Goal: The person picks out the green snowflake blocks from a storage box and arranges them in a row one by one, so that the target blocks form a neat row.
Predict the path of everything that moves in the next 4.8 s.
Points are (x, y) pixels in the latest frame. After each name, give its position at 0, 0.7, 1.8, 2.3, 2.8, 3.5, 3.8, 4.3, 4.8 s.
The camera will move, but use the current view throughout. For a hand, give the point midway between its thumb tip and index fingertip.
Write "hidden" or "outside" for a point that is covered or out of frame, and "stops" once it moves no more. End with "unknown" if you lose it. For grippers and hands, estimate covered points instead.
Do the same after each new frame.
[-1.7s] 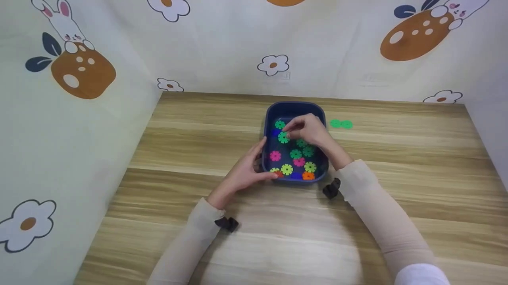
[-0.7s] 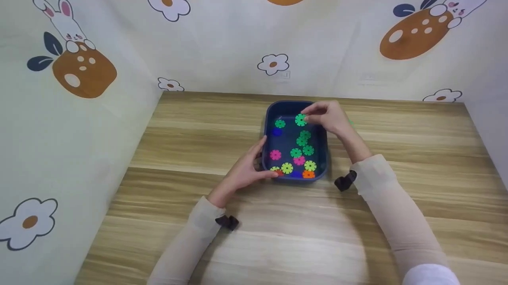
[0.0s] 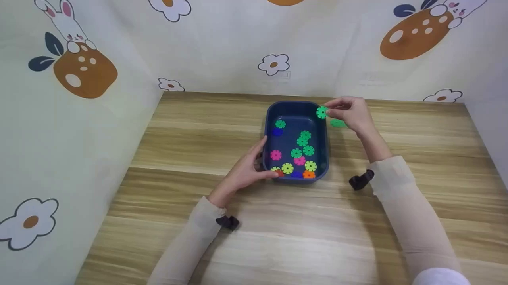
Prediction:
green snowflake block: (322, 112) (346, 112) (359, 122) stops
right hand: (323, 111) (346, 112) (360, 122) (360, 124) (360, 124) (359, 123) (359, 118) (347, 111) (329, 108)

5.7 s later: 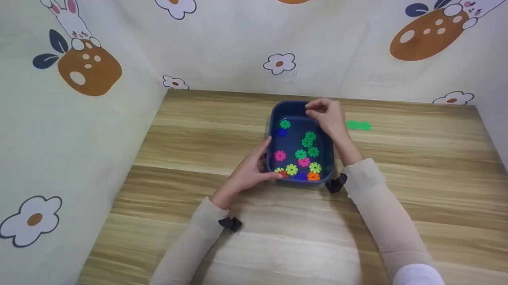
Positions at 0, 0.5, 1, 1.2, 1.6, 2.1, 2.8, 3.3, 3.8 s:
green snowflake block: (285, 124) (285, 124) (285, 124) (285, 124) (284, 137) (286, 141) (286, 141) (285, 142) (286, 135)
right hand: (305, 111) (295, 115) (289, 121) (287, 122) (283, 135) (283, 144) (284, 141) (283, 140) (284, 132)

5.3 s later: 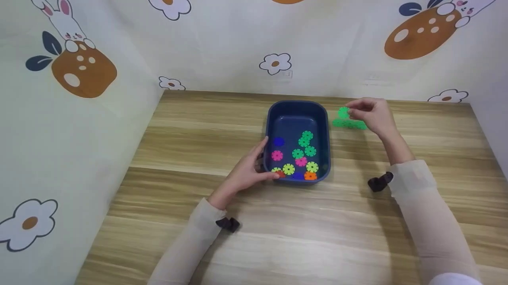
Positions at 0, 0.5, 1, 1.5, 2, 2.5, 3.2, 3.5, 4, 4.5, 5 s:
green snowflake block: (344, 112) (361, 114) (371, 117) (374, 125) stops
right hand: (344, 111) (362, 112) (372, 117) (375, 125) (374, 126) (374, 123) (355, 114) (341, 114) (315, 120) (296, 132) (286, 149)

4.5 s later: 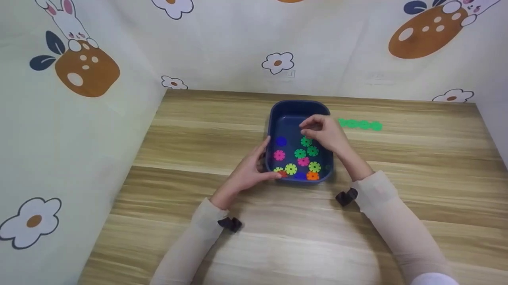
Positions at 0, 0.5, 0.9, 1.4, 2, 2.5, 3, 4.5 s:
green snowflake block: (300, 154) (300, 154) (297, 157) (293, 161) (290, 158) (296, 142) (315, 124) (388, 116)
right hand: (299, 131) (288, 149) (291, 158) (292, 163) (285, 157) (292, 140) (313, 122) (388, 116)

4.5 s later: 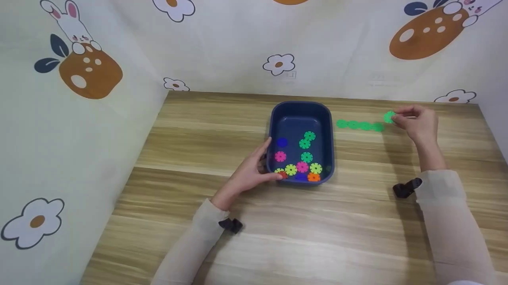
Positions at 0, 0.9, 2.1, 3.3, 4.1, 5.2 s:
green snowflake block: (390, 117) (390, 127) (389, 128) hidden (389, 128) (389, 128)
right hand: (389, 117) (390, 128) (390, 124) (356, 114) (326, 116) (300, 125)

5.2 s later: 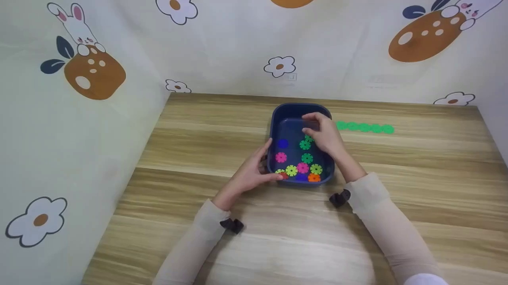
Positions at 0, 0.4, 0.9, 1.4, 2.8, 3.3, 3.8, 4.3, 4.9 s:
green snowflake block: (309, 139) (309, 139) (295, 144) (294, 147) (298, 128) (314, 115) (336, 108) (358, 107) (380, 107)
right hand: (300, 126) (295, 134) (290, 147) (291, 149) (297, 126) (315, 113) (337, 107) (358, 105) (381, 106)

